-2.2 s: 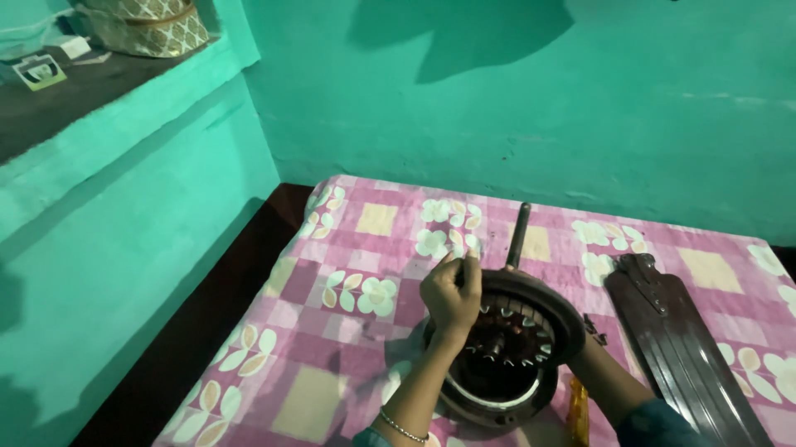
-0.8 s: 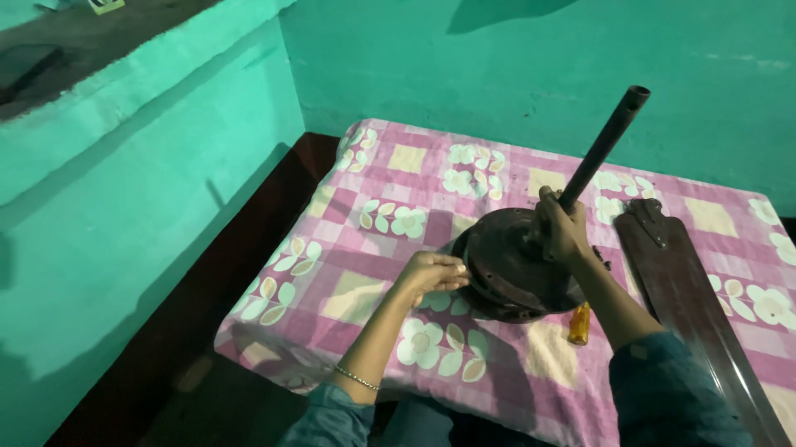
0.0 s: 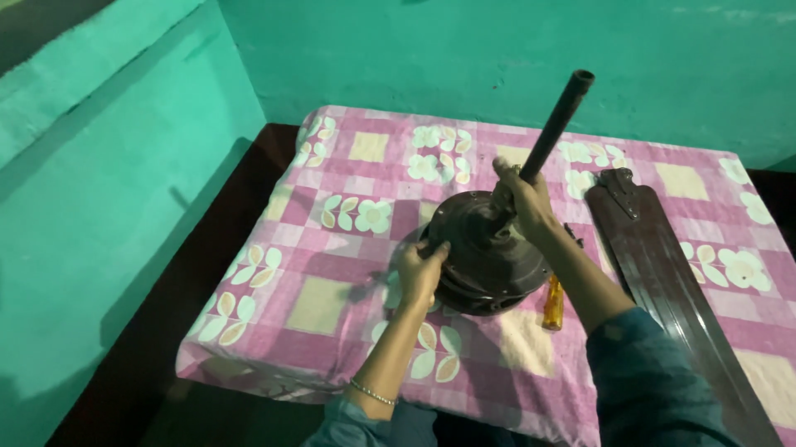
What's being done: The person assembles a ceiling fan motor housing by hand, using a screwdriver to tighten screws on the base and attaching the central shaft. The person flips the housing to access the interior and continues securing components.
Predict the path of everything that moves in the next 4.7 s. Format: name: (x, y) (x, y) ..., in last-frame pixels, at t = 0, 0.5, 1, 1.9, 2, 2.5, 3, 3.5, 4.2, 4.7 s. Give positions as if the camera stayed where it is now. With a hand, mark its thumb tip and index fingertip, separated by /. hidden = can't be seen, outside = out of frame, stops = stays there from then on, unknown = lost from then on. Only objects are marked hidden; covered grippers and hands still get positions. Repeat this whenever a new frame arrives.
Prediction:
dark round fan motor cover with shaft: (488, 245) (483, 254) (481, 253) (481, 253) (481, 253) (480, 251) (478, 253) (477, 254) (486, 262) (482, 259)
left hand: (447, 243)/(438, 240) (445, 263)/(429, 258) (446, 271)/(428, 266) (445, 274)/(429, 271) (443, 269)/(423, 259) (455, 256)/(421, 217) (434, 246)/(412, 246) (426, 244)/(421, 239) (508, 245)/(484, 227) (505, 244)/(479, 228)
right hand: (497, 166)/(512, 187) (480, 174)/(492, 199) (474, 185)/(485, 204) (476, 187)/(488, 208) (475, 188)/(487, 208) (476, 196)/(484, 208) (533, 228)/(528, 216) (536, 254)/(537, 244) (593, 258)/(588, 252) (560, 278)/(569, 272)

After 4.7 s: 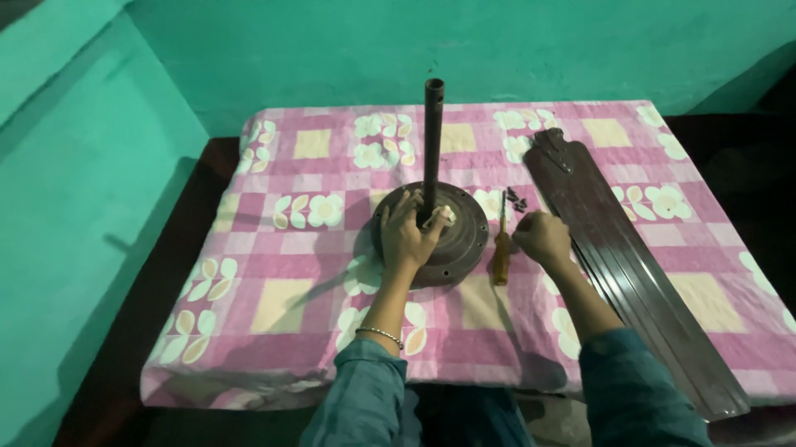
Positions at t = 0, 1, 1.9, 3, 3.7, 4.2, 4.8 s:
yellow-handled screwdriver: (502, 241) (502, 241) (502, 241) (502, 241) (499, 261) (494, 267) (469, 271)
small dark screw: (515, 238) (452, 274) (446, 273) (447, 272) hidden hidden hidden
left hand: (448, 212)/(425, 202) (435, 229)/(419, 201) (435, 229)/(417, 202) (405, 244)/(398, 221) (446, 284)/(441, 272) stops
right hand: (510, 238)/(518, 231) (465, 267)/(455, 263) (451, 265)/(447, 256) (449, 265)/(455, 267) (501, 268)/(491, 257) (525, 203)/(526, 178) (493, 208)/(496, 187)

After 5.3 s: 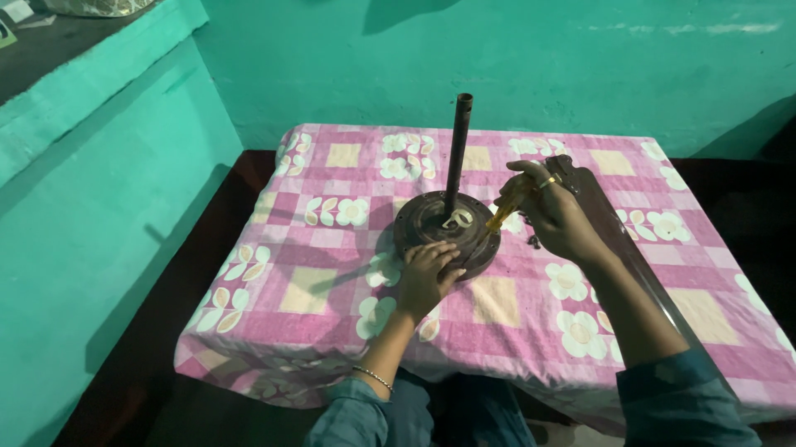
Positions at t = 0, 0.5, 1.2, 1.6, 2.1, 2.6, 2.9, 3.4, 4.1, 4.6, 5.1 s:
yellow-handled screwdriver: (496, 222) (490, 221) (483, 220) (474, 220) (467, 220) (467, 219) (469, 217) (466, 216) (476, 213) stops
right hand: (519, 197)/(509, 169) (512, 195)/(498, 169) (498, 198)/(486, 173) (483, 195)/(481, 164) (468, 198)/(463, 167) (461, 197)/(455, 163) (468, 190)/(459, 161) (462, 182)/(454, 157) (474, 183)/(476, 157) (465, 189)/(470, 154) (466, 187)/(469, 155)

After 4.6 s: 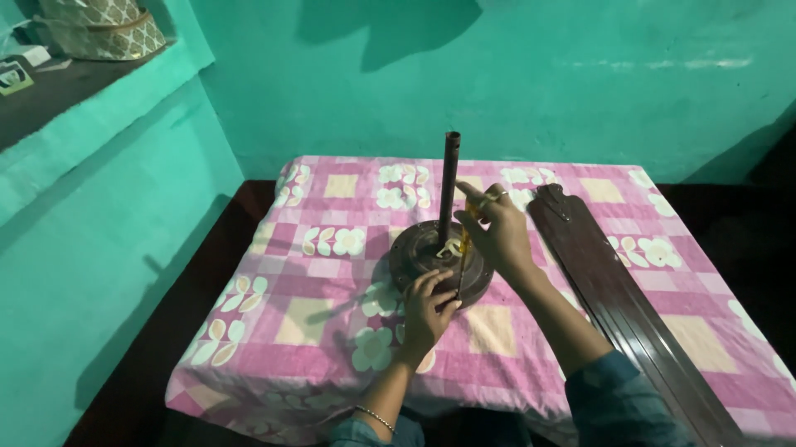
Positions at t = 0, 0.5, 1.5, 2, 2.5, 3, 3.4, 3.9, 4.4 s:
right hand: (459, 218)/(462, 184) (460, 216)/(461, 185) (461, 217)/(457, 193) (463, 215)/(458, 189) (471, 211)/(470, 185) (466, 214)/(472, 183) (473, 209)/(471, 187) (474, 214)/(469, 189) (466, 217)/(461, 192)

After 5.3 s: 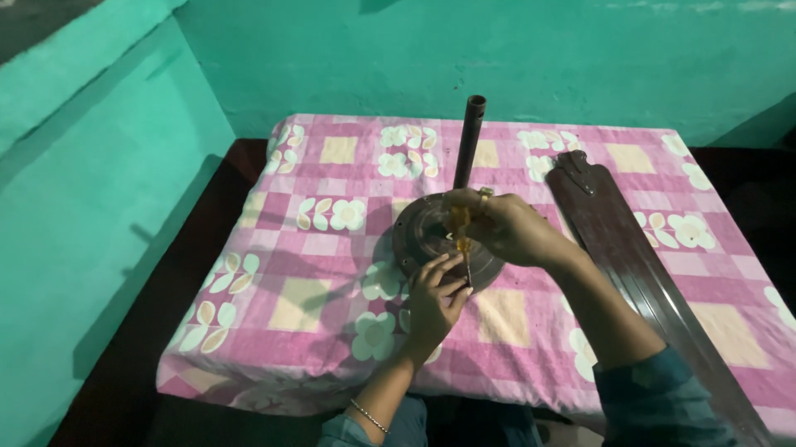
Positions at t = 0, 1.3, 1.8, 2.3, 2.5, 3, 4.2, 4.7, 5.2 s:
yellow-handled screwdriver: (463, 241) (478, 230) (483, 235) (542, 228) (530, 241) (521, 267) stops
small dark screw: hidden hidden hidden hidden hidden (544, 242) (544, 242) (546, 241) (511, 252)
left hand: (469, 290)/(466, 282) (475, 292)/(467, 280) (478, 294)/(471, 278) (478, 243)/(426, 214) (476, 234)/(434, 215) (487, 231)/(437, 212) (493, 224)/(449, 200) (481, 220)/(451, 208) (477, 229)/(452, 212)
right hand: (466, 227)/(446, 196) (479, 223)/(466, 194) (490, 224)/(477, 188) (545, 252)/(547, 232) (513, 282)/(519, 261) (480, 198)/(482, 214) (570, 231)/(571, 227) (553, 251)/(553, 243) (516, 255)/(511, 249)

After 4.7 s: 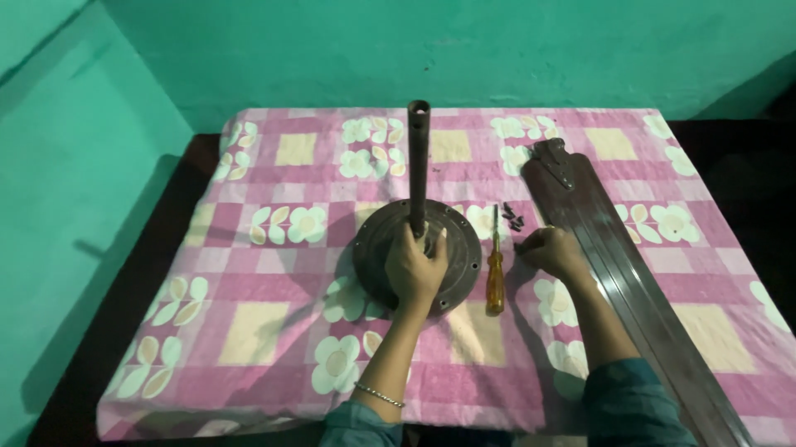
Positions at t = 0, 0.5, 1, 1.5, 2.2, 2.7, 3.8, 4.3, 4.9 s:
yellow-handled screwdriver: (495, 264) (495, 264) (495, 264) (495, 264) (545, 217) (520, 230) (502, 234) (500, 228) (496, 226)
small dark screw: (517, 248) (478, 266) (471, 268) (474, 264) (472, 274) (470, 285) stops
left hand: (444, 232)/(411, 219) (440, 242)/(413, 224) (438, 245)/(412, 227) (441, 252)/(394, 212) (467, 283)/(458, 254) (467, 283)/(461, 254) (465, 285)/(469, 270) (465, 282)/(465, 263) (459, 284)/(462, 252)
right hand: (527, 256)/(527, 246) (485, 266)/(480, 260) (475, 266)/(465, 265) (502, 280)/(495, 268) (571, 224)/(583, 193) (540, 213)/(555, 176) (517, 216)/(515, 178) (516, 189)/(503, 161) (494, 184)/(502, 153)

